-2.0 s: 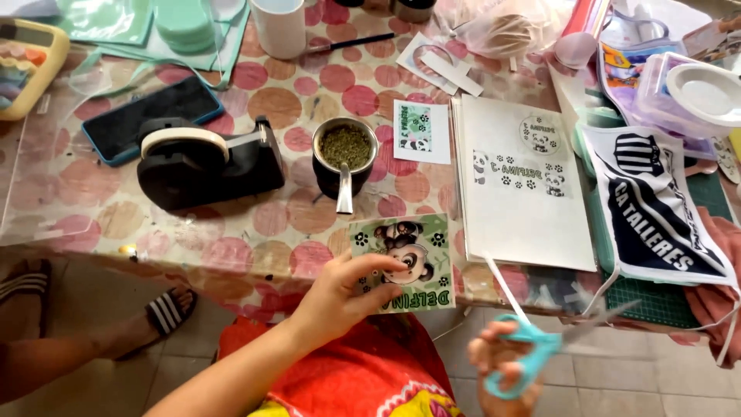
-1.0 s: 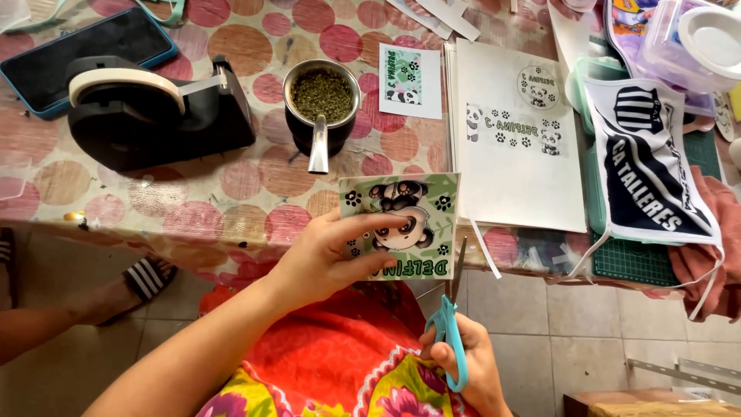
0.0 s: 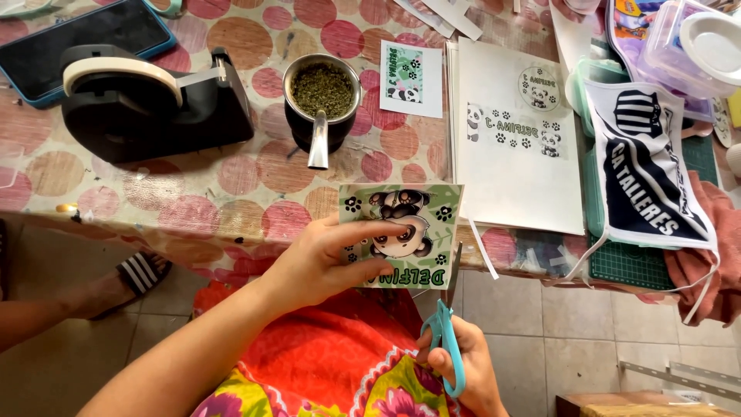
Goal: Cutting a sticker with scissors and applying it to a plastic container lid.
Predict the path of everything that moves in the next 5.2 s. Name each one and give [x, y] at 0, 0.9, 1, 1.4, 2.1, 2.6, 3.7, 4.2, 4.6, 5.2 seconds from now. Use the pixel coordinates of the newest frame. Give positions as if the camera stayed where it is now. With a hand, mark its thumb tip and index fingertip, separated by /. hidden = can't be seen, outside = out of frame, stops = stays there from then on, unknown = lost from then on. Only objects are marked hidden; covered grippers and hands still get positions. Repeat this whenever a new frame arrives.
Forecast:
green panda name sticker: [401, 236] [401, 237] [401, 237] [405, 248] [408, 260] [412, 270] [422, 289] [425, 298] [427, 298] [419, 265]
turquoise-handled scissors: [445, 317] [445, 316] [445, 316] [448, 317] [452, 319] [458, 318] [468, 316] [473, 315] [474, 310] [544, 285]
left hand: [389, 269]/[404, 230] [390, 270]/[406, 230] [390, 270]/[405, 229] [392, 281]/[409, 242] [397, 292]/[416, 252] [399, 303]/[420, 261] [406, 316]/[428, 276] [410, 327]/[431, 286] [410, 325]/[432, 285] [390, 270]/[394, 234]
right hand: [432, 349]/[420, 346] [426, 343]/[427, 355] [424, 341]/[428, 357] [425, 338]/[425, 354] [425, 337]/[430, 350] [428, 334]/[431, 347] [432, 340]/[429, 333] [430, 333]/[427, 303] [439, 330]/[442, 331] [475, 278]/[509, 258]

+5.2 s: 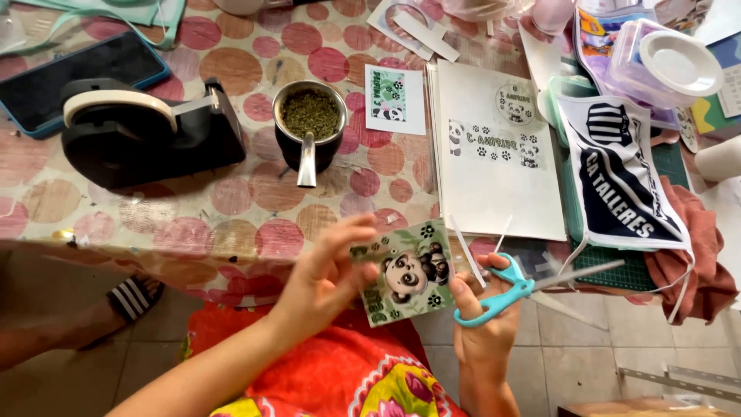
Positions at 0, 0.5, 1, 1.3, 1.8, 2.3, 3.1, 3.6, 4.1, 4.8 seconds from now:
green panda name sticker: [405, 273] [396, 255] [378, 241] [378, 244] [382, 246] [383, 247] [381, 248] [387, 257] [392, 264] [396, 272]
turquoise-handled scissors: [523, 287] [515, 301] [429, 323] [431, 322] [431, 323] [433, 324] [432, 322] [434, 325] [437, 325] [442, 325]
left hand: [375, 277]/[377, 243] [393, 298]/[401, 265] [373, 273]/[383, 237] [373, 277]/[384, 240] [375, 279]/[386, 243] [376, 281]/[387, 246] [376, 282]/[387, 245] [378, 289]/[390, 254] [382, 297]/[395, 259] [386, 305]/[400, 266]
right hand: [459, 283]/[490, 263] [451, 294]/[471, 279] [414, 355]/[409, 359] [416, 353]/[410, 357] [417, 354]/[410, 359] [420, 357]/[412, 359] [410, 349]/[417, 364] [412, 347]/[418, 363] [412, 343]/[417, 361] [414, 341]/[428, 362]

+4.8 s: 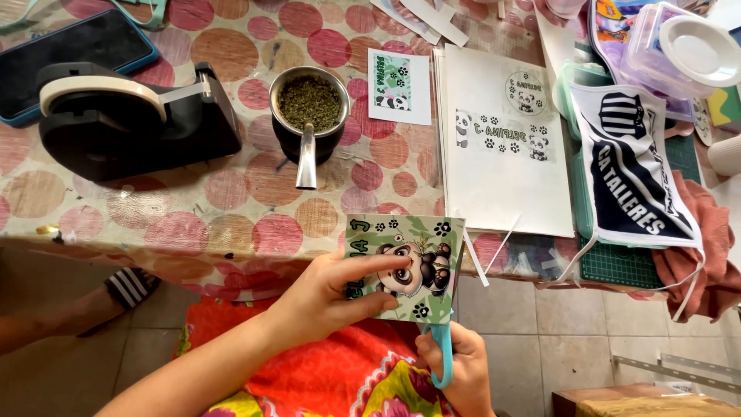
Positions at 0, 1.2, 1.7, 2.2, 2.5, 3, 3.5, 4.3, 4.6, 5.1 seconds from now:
green panda name sticker: [403, 269] [410, 291] [409, 299] [363, 292] [293, 292] [221, 248] [221, 228] [209, 210] stops
turquoise-handled scissors: [447, 321] [458, 317] [458, 313] [597, 324] [607, 259] [427, 151] [411, 129] stops
mate cup with metal straw: [309, 110] [309, 110] [309, 110] [309, 110] [309, 110] [309, 110] [310, 115] [290, 125] [281, 129] [284, 130]
left hand: [392, 303]/[407, 263] [397, 324]/[414, 286] [396, 330]/[414, 293] [349, 321]/[368, 286] [278, 316]/[298, 282] [222, 282]/[226, 246] [219, 265]/[221, 230] [205, 246]/[211, 212] stops
right hand: [418, 336]/[432, 358] [420, 340]/[418, 329] [414, 331]/[412, 305] [579, 341]/[532, 306] [556, 238]/[532, 262] [430, 174]/[444, 178] [314, 170]/[320, 78] [285, 197]/[294, 86] [283, 210]/[287, 95] [295, 203]/[292, 99]

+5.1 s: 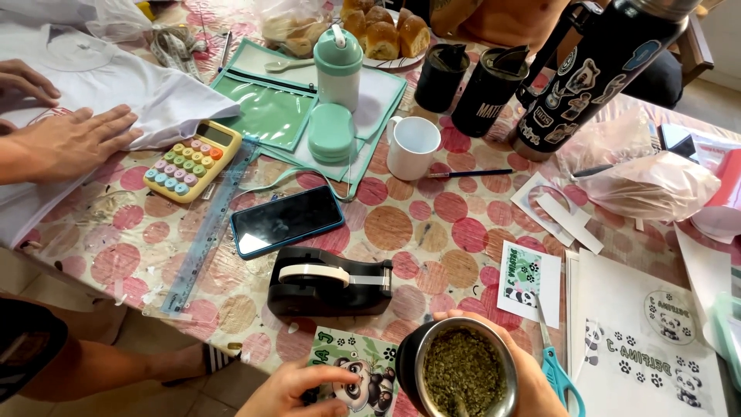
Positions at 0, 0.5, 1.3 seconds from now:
mate cup with metal straw: [459, 368] [459, 367] [452, 244]
left hand: [345, 410]/[356, 377] [344, 409]/[356, 377] [319, 405]/[344, 384]
right hand: outside/[455, 318] outside/[461, 314] [437, 278]/[455, 226]

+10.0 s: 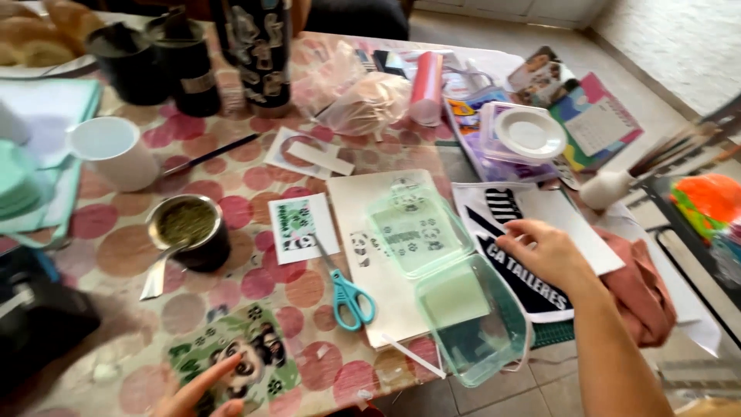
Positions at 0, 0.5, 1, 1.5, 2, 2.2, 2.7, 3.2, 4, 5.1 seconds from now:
green panda name sticker: [234, 360] [187, 384] [131, 364] [125, 375] [125, 375] [125, 375] [125, 375] [125, 375] outside [229, 352]
clear green lidded plastic container: [446, 276] [465, 273] [458, 267] [323, 334] [321, 395] [308, 387] [272, 345] [276, 350] [278, 354] [240, 359]
left hand: [236, 397]/[232, 359] outside/[186, 371] [207, 404]/[182, 340] [267, 398]/[252, 316] [243, 368]/[254, 335] [223, 356]/[242, 314] [249, 382]/[201, 308] [245, 381]/[204, 312] outside [215, 405]/[212, 374]
right hand: [505, 241]/[509, 227] [499, 242]/[490, 244] [513, 243]/[502, 254] [379, 312]/[381, 287] [402, 339]/[391, 343] [372, 372]/[379, 335] outside/[309, 383] [309, 410]/[309, 386] [328, 400]/[321, 376] [301, 386]/[293, 353]

